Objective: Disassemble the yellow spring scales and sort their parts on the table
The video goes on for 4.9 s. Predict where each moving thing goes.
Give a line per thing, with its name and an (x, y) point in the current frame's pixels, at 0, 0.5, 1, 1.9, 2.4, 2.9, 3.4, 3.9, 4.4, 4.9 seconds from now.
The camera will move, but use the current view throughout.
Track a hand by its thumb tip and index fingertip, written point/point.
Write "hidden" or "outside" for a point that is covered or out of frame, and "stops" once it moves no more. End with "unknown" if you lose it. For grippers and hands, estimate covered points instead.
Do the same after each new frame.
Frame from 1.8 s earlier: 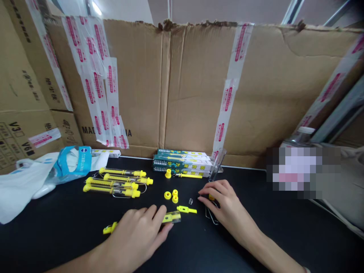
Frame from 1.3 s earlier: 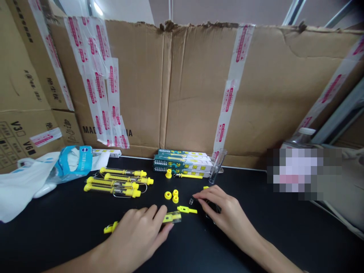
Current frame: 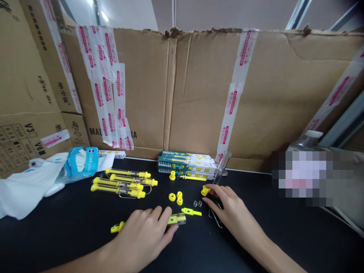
yellow plastic knob: (205, 191) (210, 190) (209, 191) (179, 185) (175, 182) stops
clear plastic tube: (172, 219) (172, 220) (171, 220) (171, 220) (170, 215) (182, 213) (200, 192) (198, 194) (188, 200) (185, 208)
yellow rod with spring: hidden hidden hidden hidden hidden (169, 214) (174, 190) (176, 194) (175, 198) (173, 206)
flat yellow slotted piece: (176, 219) (176, 219) (176, 220) (177, 220) (176, 214) (181, 213) (194, 192) (208, 195) (209, 204) (209, 213)
yellow round end cap: (121, 226) (122, 227) (122, 227) (123, 227) (121, 221) (145, 205) (167, 190) (166, 192) (155, 194) hidden
left hand: (169, 224)/(166, 221) (170, 226)/(166, 223) (169, 225)/(166, 222) (169, 227)/(165, 223) (172, 220)/(168, 219) (165, 210)/(175, 190) (162, 195)/(159, 179) (162, 195)/(165, 184) (158, 193)/(165, 200) (155, 190)/(153, 210)
right hand: (206, 197)/(205, 188) (210, 192)/(207, 188) (211, 193)/(203, 185) (180, 186)/(178, 180) (184, 192)/(180, 186) (196, 215)/(191, 207) (219, 192)/(212, 190) (217, 193)/(209, 190) (211, 198)/(204, 208) (212, 208)/(213, 230)

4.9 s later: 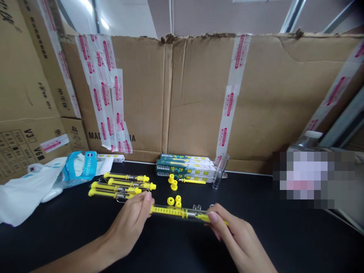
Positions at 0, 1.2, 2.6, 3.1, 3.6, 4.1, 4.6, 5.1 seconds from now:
clear plastic tube: (182, 213) (241, 183) (227, 172) stops
yellow rod with spring: (171, 212) (162, 197) (176, 202) (177, 206) (176, 205) (175, 209) (175, 213) (176, 212)
flat yellow slotted piece: (207, 218) (192, 207) (199, 206) (207, 206) (205, 211) (209, 202) (205, 213) (209, 213)
yellow round end cap: hidden (147, 197) hidden hidden (156, 210) (154, 215) stops
left hand: (152, 195)/(151, 215) (157, 184)/(148, 205) (165, 199)/(164, 214) (162, 201)/(157, 221) (168, 207)/(162, 220) (168, 209)/(153, 228) (169, 214)/(153, 231) (169, 210)/(152, 229)
right hand: (210, 213)/(212, 236) (236, 178)/(243, 175) (196, 224)/(194, 193) (209, 210)/(207, 201) (207, 212)/(197, 206) (210, 207)/(203, 195) (201, 216)/(199, 212) (203, 214)/(205, 213)

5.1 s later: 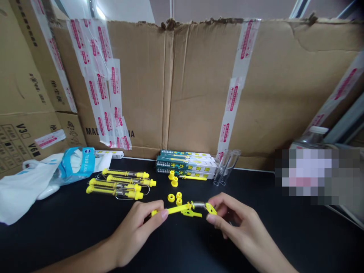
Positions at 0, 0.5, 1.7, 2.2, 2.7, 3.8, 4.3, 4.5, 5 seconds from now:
yellow rod with spring: (177, 209) (176, 208) (174, 207) (172, 230) (173, 229) hidden hidden hidden hidden
flat yellow slotted piece: (211, 209) (211, 210) (206, 207) (198, 219) (192, 230) (185, 243) (184, 241) (185, 239) (214, 219)
metal wire hook: hidden hidden hidden hidden hidden (121, 230) (120, 232) (119, 232) (115, 225)
left hand: (169, 207)/(151, 226) (168, 206)/(150, 225) (166, 204)/(152, 224) (177, 236)/(183, 214) (179, 232)/(176, 239) (175, 231)/(169, 248) (173, 231)/(170, 247) (173, 232)/(170, 247) (168, 223)/(162, 239)
right hand: (205, 211)/(207, 210) (207, 211)/(202, 208) (209, 215)/(203, 204) (195, 224)/(190, 220) (192, 232)/(185, 233) (186, 245)/(176, 247) (181, 248)/(178, 253) (182, 240)/(181, 247) (208, 213)/(205, 227)

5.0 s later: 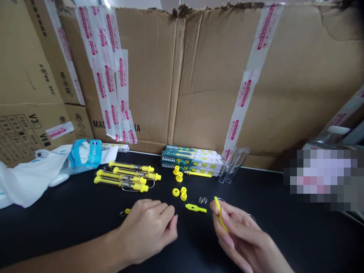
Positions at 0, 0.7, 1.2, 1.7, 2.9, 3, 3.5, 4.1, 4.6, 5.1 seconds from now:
yellow rod with spring: hidden (174, 212) (179, 211) (177, 217) (198, 202) (197, 202) (200, 212) (210, 223) (209, 222) (204, 232)
flat yellow slotted piece: (221, 215) (201, 220) stops
metal wire hook: (122, 214) hidden hidden hidden hidden hidden hidden (181, 213) (183, 219) (191, 224)
yellow round end cap: hidden hidden hidden hidden (183, 202) (182, 202) (184, 207) (195, 217) (190, 212) (200, 231)
left hand: (173, 215)/(167, 230) (172, 215)/(177, 216) (177, 214)/(187, 200) (180, 220)/(186, 206) (178, 210)/(178, 197) (177, 208)/(179, 203) (177, 211)/(176, 211) (181, 217)/(183, 217) (186, 227)/(186, 218) (195, 238)/(189, 227)
right hand: (215, 208)/(211, 221) (204, 220)/(205, 222) (204, 218)/(200, 217) (202, 216)/(198, 212) (215, 203)/(210, 202) (215, 202)/(210, 203) (205, 217)/(200, 203) (207, 223)/(203, 232) (206, 224)/(198, 209) (190, 251)/(191, 213)

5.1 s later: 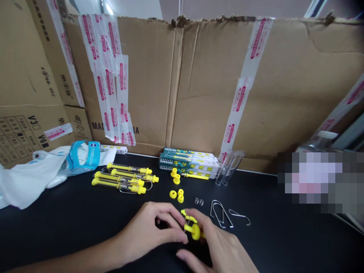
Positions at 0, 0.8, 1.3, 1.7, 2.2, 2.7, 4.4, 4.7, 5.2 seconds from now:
yellow rod with spring: (199, 233) (187, 258) (188, 262) (195, 257) (205, 249) (249, 205) (198, 232) (215, 204) (212, 199)
metal wire hook: (187, 225) (181, 257) (183, 257) (175, 220) (184, 235) (234, 212) (236, 218) stops
yellow round end cap: (196, 232) hidden hidden hidden hidden (256, 210) (177, 216) (168, 205) (172, 201)
left hand: (191, 239)/(185, 229) (174, 237)/(178, 249) (178, 234)/(177, 247) (178, 204)/(170, 213) (185, 225)/(179, 230) (182, 217)/(178, 223) (181, 224)/(183, 216) (170, 208)/(169, 205) (166, 203)/(170, 204)

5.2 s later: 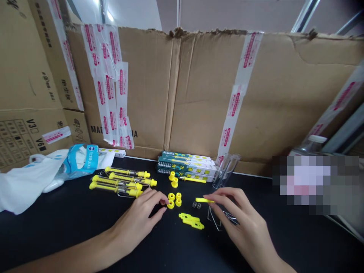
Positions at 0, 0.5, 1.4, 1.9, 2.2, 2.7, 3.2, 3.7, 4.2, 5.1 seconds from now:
yellow rod with spring: (209, 202) (201, 190) (195, 184) stops
yellow spring scale: (117, 190) (117, 190) (117, 190) (117, 190) (116, 189) (129, 202) (151, 214) (155, 227) (157, 224) (158, 227)
left hand: (164, 206)/(168, 207) (166, 211)/(172, 214) (164, 214)/(172, 215) (155, 212)/(163, 198) (133, 197)/(144, 181) (137, 199)/(148, 190) (159, 216)/(171, 211) (164, 237)/(177, 226) (166, 235)/(182, 228) (166, 234)/(182, 227)
right hand: (215, 203)/(208, 198) (209, 191)/(198, 180) (201, 201)/(192, 188) (200, 209)/(193, 191) (200, 222)/(193, 208) (201, 220)/(192, 213) (199, 227)/(195, 216) (192, 243)/(192, 243) (192, 234)/(194, 237) (195, 237)/(197, 243)

